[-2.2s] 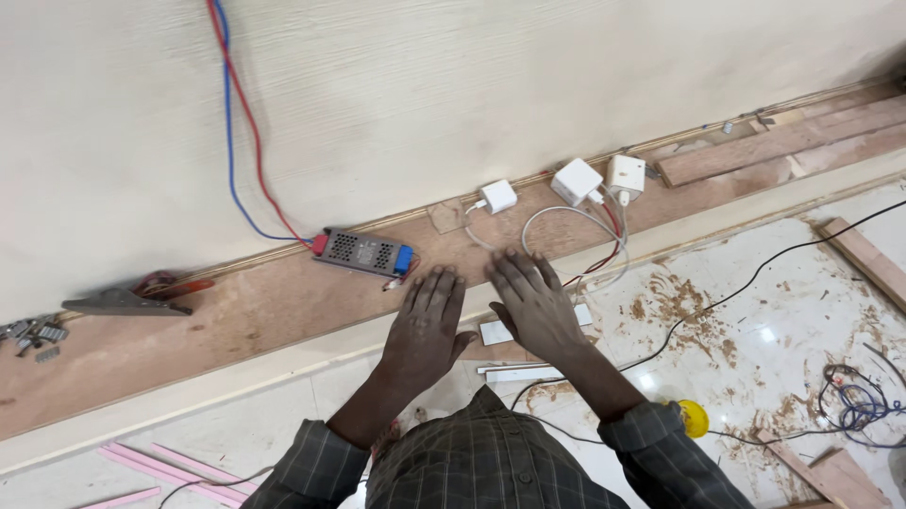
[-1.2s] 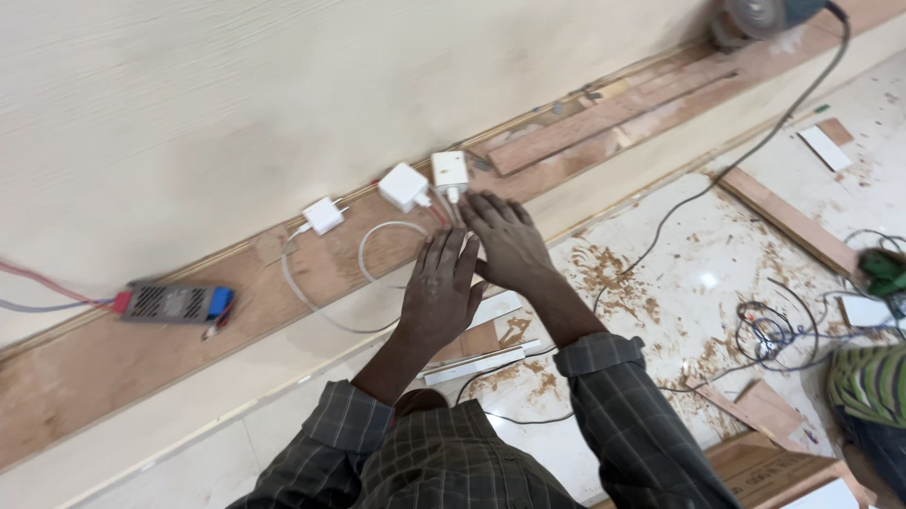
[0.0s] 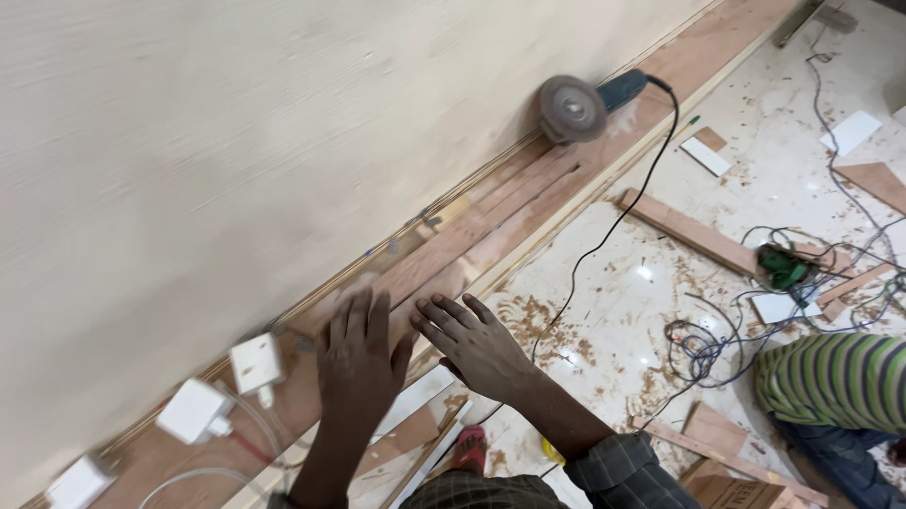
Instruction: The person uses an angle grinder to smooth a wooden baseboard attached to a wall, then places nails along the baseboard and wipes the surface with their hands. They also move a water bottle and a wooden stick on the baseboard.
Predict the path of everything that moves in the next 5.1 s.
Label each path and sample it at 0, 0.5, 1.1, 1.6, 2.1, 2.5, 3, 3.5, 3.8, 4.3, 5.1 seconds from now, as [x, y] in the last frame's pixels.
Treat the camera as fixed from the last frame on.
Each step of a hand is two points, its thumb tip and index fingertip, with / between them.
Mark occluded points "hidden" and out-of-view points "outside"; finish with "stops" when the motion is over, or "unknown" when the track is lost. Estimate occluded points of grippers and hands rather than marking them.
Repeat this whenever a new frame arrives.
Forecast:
left hand: [411, 335]/[382, 293] [371, 308]/[365, 281] [371, 303]/[346, 278] [622, 243]/[609, 204] [704, 200]/[693, 160] [705, 133]/[686, 92] [741, 95]/[707, 59] [750, 50]/[728, 27] [762, 40]/[730, 14] [793, 27]/outside [824, 3]/outside
right hand: [441, 359]/[418, 314] [470, 300]/[466, 262] [483, 289]/[472, 248] [629, 245]/[628, 211] [705, 200]/[705, 172] [714, 114]/[712, 82] [720, 79]/[711, 49] [744, 53]/[727, 27] [752, 38]/[734, 14] [785, 22]/outside outside

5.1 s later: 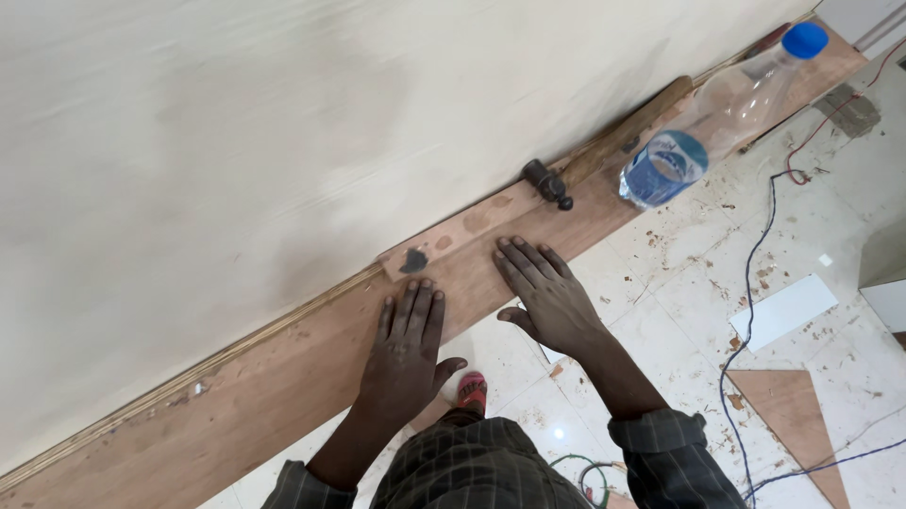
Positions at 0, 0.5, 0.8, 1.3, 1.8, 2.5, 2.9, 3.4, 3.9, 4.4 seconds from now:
clear plastic water bottle with blue cap: [712, 124] [712, 124] [712, 124] [712, 124] [641, 140] [625, 139] [634, 135] [591, 150] [482, 260] [355, 497]
hammer with wooden handle: [606, 141] [606, 141] [606, 141] [606, 141] [581, 152] [559, 160] [497, 221] [463, 278] [392, 465] outside
stained plywood strip: [545, 194] [545, 194] [545, 194] [545, 194] [528, 192] [484, 217] [434, 293] [453, 310] [396, 421] outside
left hand: [466, 361]/[435, 291] [485, 331]/[463, 275] [487, 310]/[462, 275] [574, 201]/[565, 154] [545, 180]/[540, 167] [521, 204]/[505, 183] [467, 289]/[430, 267] [468, 349]/[424, 335] [472, 488]/[424, 500] outside
right hand: [494, 317]/[500, 249] [510, 325]/[509, 253] [533, 285]/[536, 234] [648, 202]/[716, 162] [620, 195]/[656, 146] [612, 206]/[643, 150] [613, 198]/[645, 146] [567, 228]/[585, 160] [511, 337]/[483, 263] outside/[353, 486]

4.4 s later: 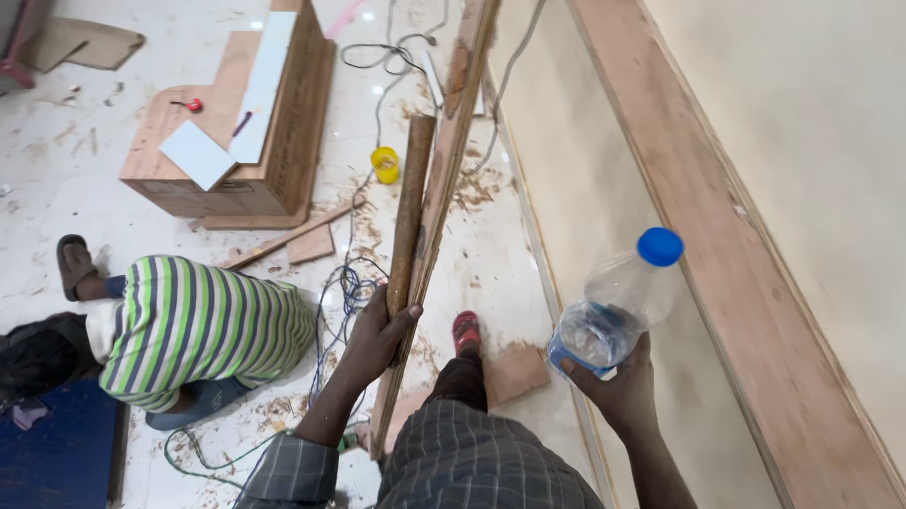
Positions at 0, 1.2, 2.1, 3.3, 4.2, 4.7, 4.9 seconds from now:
clear plastic water bottle with blue cap: [619, 307] outside outside outside outside outside outside
hammer with wooden handle: [405, 233] outside outside outside outside outside outside
stained plywood strip: [432, 233] outside outside outside outside outside outside
left hand: [416, 307]/[403, 294] [369, 12]/[354, 17] outside outside outside outside outside
right hand: [562, 360]/[614, 308] outside outside outside outside outside outside

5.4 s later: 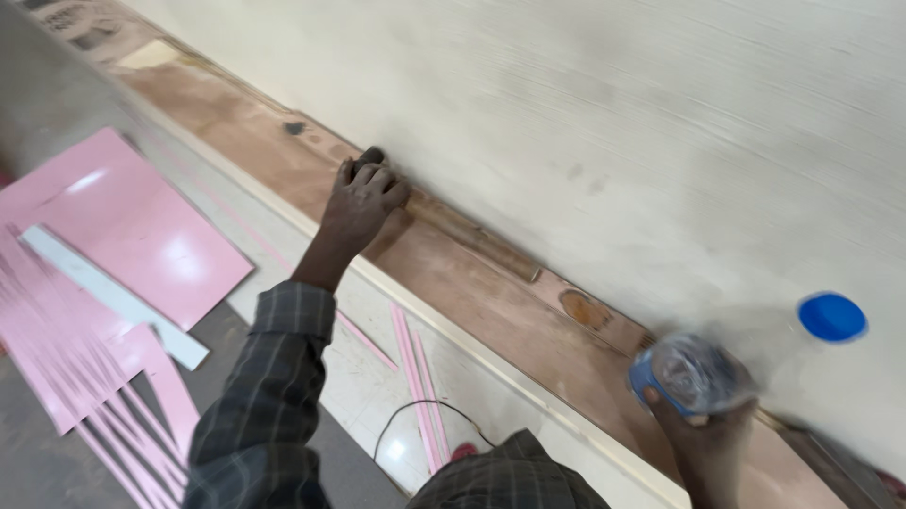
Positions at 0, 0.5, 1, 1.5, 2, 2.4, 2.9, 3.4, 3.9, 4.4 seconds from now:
clear plastic water bottle with blue cap: [733, 361] [716, 354] outside outside outside outside outside outside outside outside
hammer with wooden handle: [446, 221] [406, 192] [529, 278] [763, 474] [790, 482] [816, 503] stops
left hand: [392, 199]/[404, 187] [359, 165]/[370, 152] [473, 278]/[499, 255] [682, 416]/[729, 412] [723, 450]/[755, 426] [765, 487]/[814, 446] outside outside outside unknown
right hand: [648, 395]/[722, 358] [636, 394]/[704, 354] [731, 467]/[825, 444] outside outside outside outside outside outside outside

